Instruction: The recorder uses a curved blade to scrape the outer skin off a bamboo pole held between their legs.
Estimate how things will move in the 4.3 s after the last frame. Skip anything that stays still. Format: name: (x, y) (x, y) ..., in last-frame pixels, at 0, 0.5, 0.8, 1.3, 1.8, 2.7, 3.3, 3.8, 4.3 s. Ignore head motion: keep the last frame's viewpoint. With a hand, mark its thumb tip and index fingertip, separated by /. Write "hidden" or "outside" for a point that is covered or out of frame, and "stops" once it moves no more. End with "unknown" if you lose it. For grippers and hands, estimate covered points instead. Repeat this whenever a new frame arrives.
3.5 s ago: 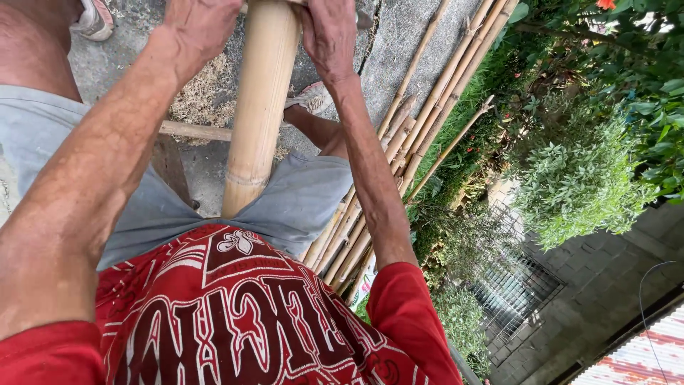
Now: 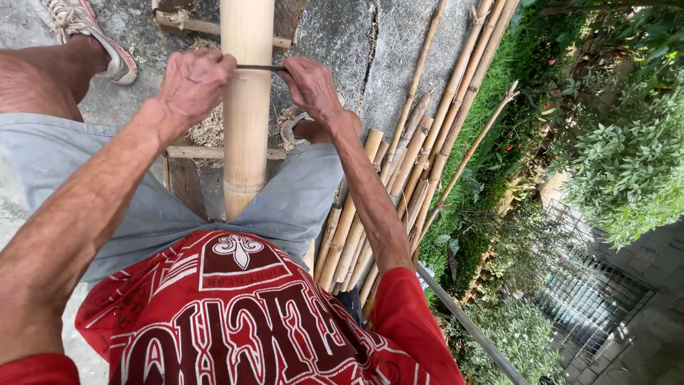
curved blade with dark handle: (273, 68) (272, 59) (271, 53) (270, 43) (258, 87) (261, 68) (265, 22) (277, 13) (290, 3)

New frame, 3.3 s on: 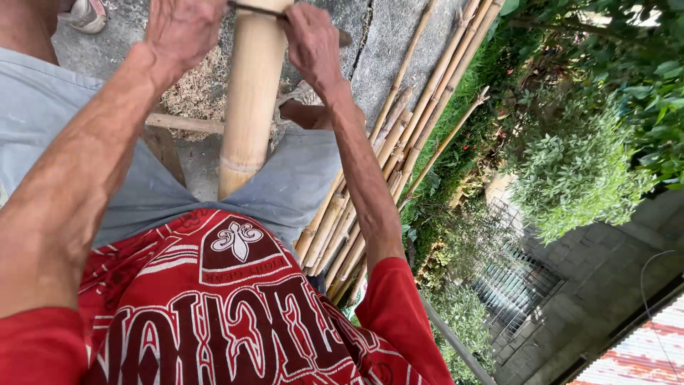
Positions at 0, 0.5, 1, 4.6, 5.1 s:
curved blade with dark handle: (271, 13) (287, 6) outside hidden hidden

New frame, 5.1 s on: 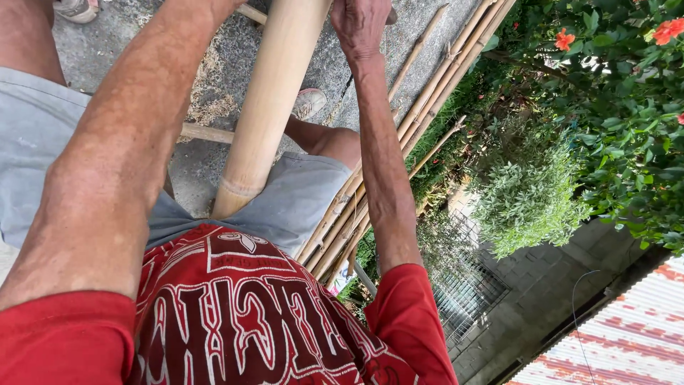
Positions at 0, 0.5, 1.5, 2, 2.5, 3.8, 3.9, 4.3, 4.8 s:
curved blade with dark handle: hidden (300, 32) (284, 54) (295, 39) (306, 24) outside outside outside (303, 55)
right hand: outside (307, 36)/(316, 44) (296, 65)/(303, 68) unknown

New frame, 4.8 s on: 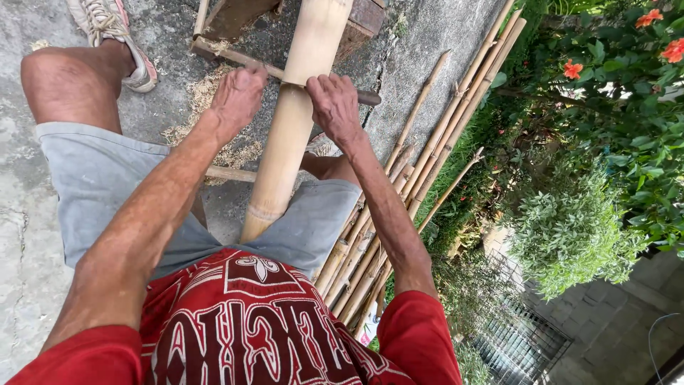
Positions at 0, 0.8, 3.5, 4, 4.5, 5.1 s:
curved blade with dark handle: (303, 87) (265, 171) (305, 89) hidden hidden (297, 74)
left hand: (247, 84)/(252, 78) (272, 114)/(269, 86) (249, 78)/(256, 74) unknown
right hand: (320, 90)/(316, 90) (279, 178)/(279, 173) (320, 88)/(324, 85) (343, 17)/(342, 18) (335, 27)/(337, 21) (308, 82)/(311, 76)

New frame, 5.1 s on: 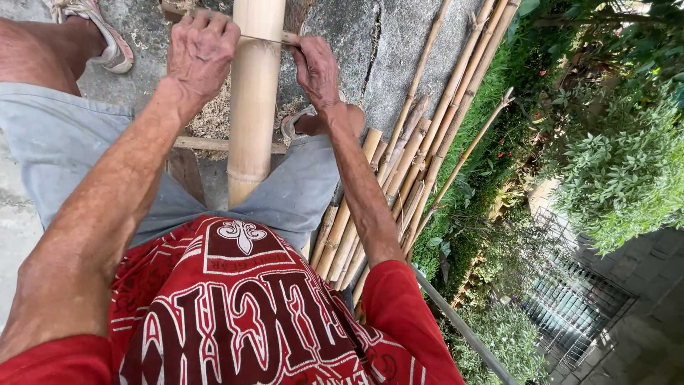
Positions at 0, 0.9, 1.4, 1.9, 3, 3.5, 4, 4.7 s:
curved blade with dark handle: (276, 42) outside hidden hidden (277, 19) outside outside (272, 103)
left hand: (219, 46)/(222, 34) (224, 4)/(219, 7) unknown
right hand: (291, 49)/(292, 41) (302, 14)/(300, 15) unknown

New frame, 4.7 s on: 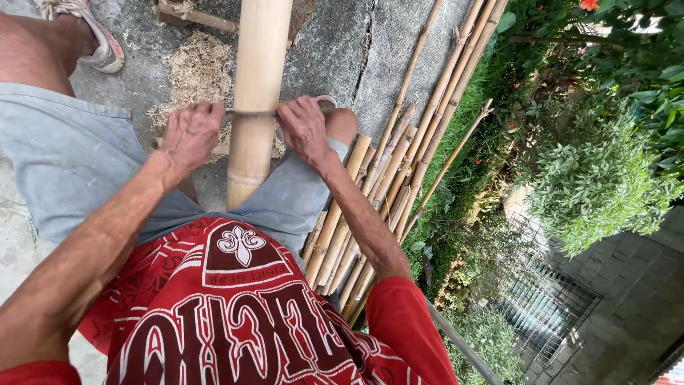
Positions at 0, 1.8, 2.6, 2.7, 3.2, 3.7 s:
curved blade with dark handle: (266, 113) (289, 2) (273, 113) (277, 81) (285, 46) (293, 9)
left hand: (205, 121)/(213, 113) (229, 7)/outside (217, 113)/(219, 114) (218, 82)/(220, 86) unknown
right hand: (284, 117)/(283, 111) (298, 5)/(308, 9) (281, 111)/(288, 111) (285, 84)/(291, 84) outside (300, 11)/(306, 10)

